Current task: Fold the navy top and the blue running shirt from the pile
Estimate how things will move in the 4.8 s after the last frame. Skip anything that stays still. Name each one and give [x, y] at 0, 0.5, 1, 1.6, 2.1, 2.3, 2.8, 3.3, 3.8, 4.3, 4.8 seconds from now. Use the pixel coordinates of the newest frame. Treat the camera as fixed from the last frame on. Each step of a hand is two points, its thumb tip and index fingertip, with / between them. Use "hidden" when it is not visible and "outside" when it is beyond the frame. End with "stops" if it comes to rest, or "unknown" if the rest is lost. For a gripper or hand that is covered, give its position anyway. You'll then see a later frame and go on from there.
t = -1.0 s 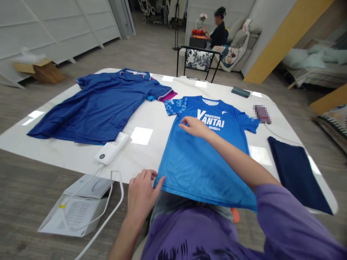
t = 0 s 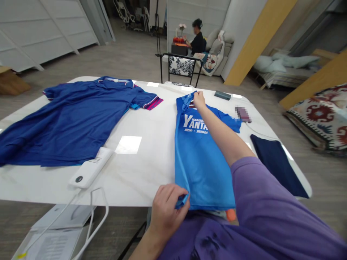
light blue running shirt: [203, 150] [211, 154] [206, 150] [206, 146] [210, 148] [210, 148] [209, 149] [205, 145] [196, 144] [197, 147] [195, 152]
left hand: [186, 198]/[188, 198] [212, 192]/[213, 182] [201, 185]/[202, 163] [200, 184]/[199, 162] [209, 180]/[208, 165] [240, 208]/[238, 192] [246, 204]/[246, 203] [223, 195]/[230, 196] [204, 195]/[204, 187] [202, 190]/[204, 173] [202, 196]/[206, 171]
right hand: [186, 89]/[187, 91] [215, 117]/[220, 112] [190, 100]/[192, 102] [186, 102]/[186, 100] [206, 103]/[206, 101] [228, 113]/[230, 112] [233, 114]/[234, 113] [215, 99]/[216, 98] [184, 94]/[188, 96] [187, 112]/[187, 110] [205, 107]/[205, 106]

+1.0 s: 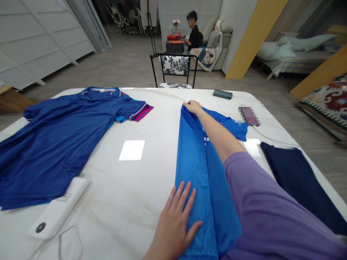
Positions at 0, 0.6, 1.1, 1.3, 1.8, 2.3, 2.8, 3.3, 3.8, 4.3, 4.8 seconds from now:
light blue running shirt: [205, 168] [203, 164] [208, 169] [208, 169] [207, 169] [201, 167] [190, 164] [193, 165] [194, 166] [191, 166] [190, 160]
left hand: [199, 220]/[198, 191] [198, 219]/[195, 188] [208, 217]/[207, 194] [254, 259]/[249, 232] [262, 249]/[262, 247] [226, 254]/[237, 257] [201, 245]/[201, 230] [200, 231]/[202, 204] [200, 240]/[203, 205] [180, 114]/[180, 113] [180, 111]/[178, 111]
right hand: [184, 104]/[187, 106] [179, 108]/[179, 105] [202, 106]/[202, 104] [230, 116]/[233, 114] [237, 117]/[238, 115] [214, 101]/[214, 100] [176, 99]/[182, 100] [180, 120]/[181, 117] [202, 111]/[203, 109] [205, 111]/[206, 111] [202, 105]/[203, 105]

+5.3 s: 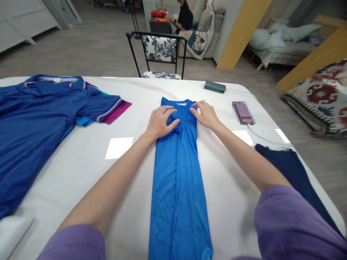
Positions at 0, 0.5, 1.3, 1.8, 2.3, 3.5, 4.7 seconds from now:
light blue running shirt: [178, 172] [178, 172] [182, 182] outside [182, 164] outside [269, 181]
left hand: [176, 120]/[175, 111] [184, 176]/[186, 157] outside unknown
right hand: [192, 109]/[192, 108] [201, 229]/[195, 198] outside unknown

